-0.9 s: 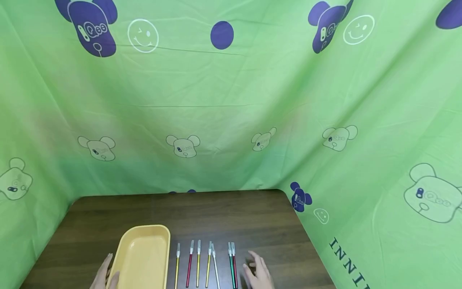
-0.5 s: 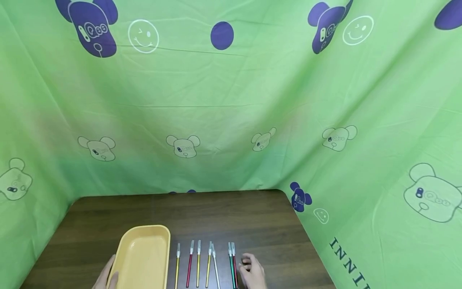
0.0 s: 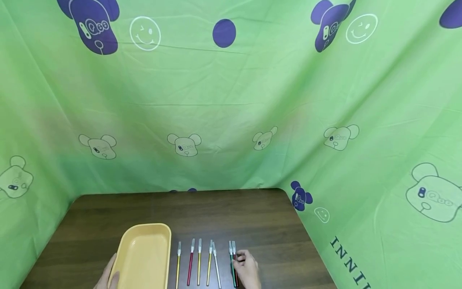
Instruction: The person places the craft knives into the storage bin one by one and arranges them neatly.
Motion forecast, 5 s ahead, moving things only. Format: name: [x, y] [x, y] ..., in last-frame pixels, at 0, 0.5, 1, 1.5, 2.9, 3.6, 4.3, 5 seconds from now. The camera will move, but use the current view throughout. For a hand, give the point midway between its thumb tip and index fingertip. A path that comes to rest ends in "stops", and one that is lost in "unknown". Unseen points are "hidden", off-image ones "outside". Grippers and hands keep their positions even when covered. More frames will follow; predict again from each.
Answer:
red craft knife: [235, 263] [235, 263] [236, 262] [237, 262] [219, 268] [198, 268] [177, 268] [162, 271]
left hand: [129, 259] [132, 263] [136, 270] unknown
right hand: [247, 256] [248, 257] [248, 261] [248, 262] [232, 265] [211, 265] [190, 266] [176, 268]

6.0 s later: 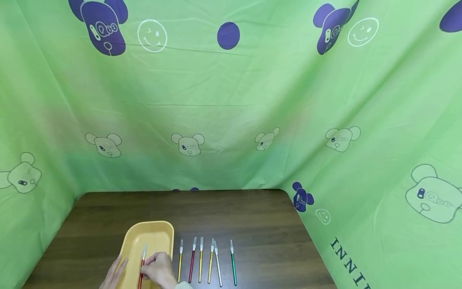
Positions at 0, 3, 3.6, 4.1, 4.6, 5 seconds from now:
red craft knife: [142, 272] [130, 277] stops

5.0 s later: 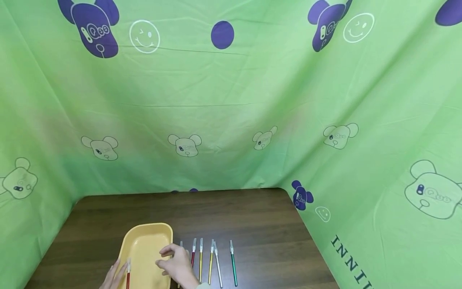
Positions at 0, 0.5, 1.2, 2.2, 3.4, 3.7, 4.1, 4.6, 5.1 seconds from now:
right hand: [170, 258] [181, 256] [198, 254] [221, 250] [240, 254] [243, 253] [246, 252] stops

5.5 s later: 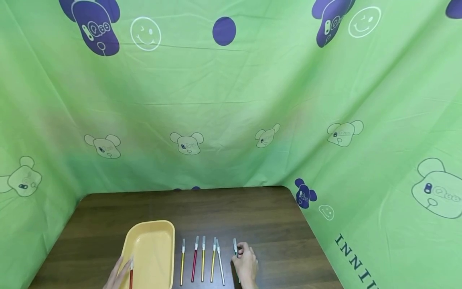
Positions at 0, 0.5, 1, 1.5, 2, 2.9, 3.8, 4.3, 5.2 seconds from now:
green craft knife: [237, 260] [237, 260] [237, 260] [238, 260] [236, 258] [225, 253] [211, 251] [204, 251] [185, 256]
right hand: [249, 251] [248, 251] [248, 251] [248, 251] [248, 249] [238, 243] [224, 241] [217, 242] [198, 247]

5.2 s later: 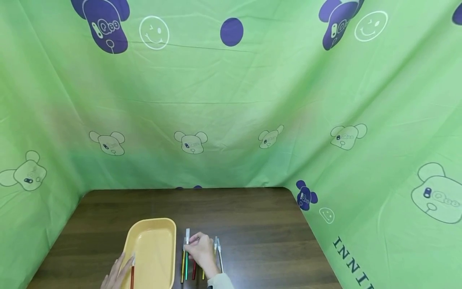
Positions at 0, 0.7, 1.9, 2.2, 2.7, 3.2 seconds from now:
green craft knife: [187, 254] [172, 259] [155, 264] [150, 266] [146, 267] [142, 272]
right hand: [199, 245] [186, 250] [168, 255] [163, 258] [159, 261] [155, 268]

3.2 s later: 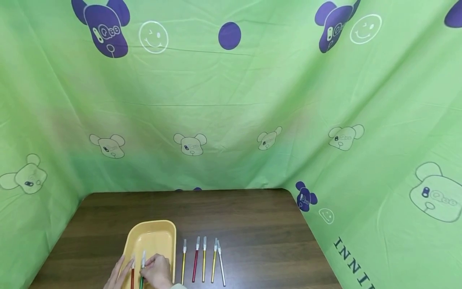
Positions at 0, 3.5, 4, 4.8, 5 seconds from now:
right hand: [155, 270] [159, 268] [159, 262] [183, 250] [187, 248]

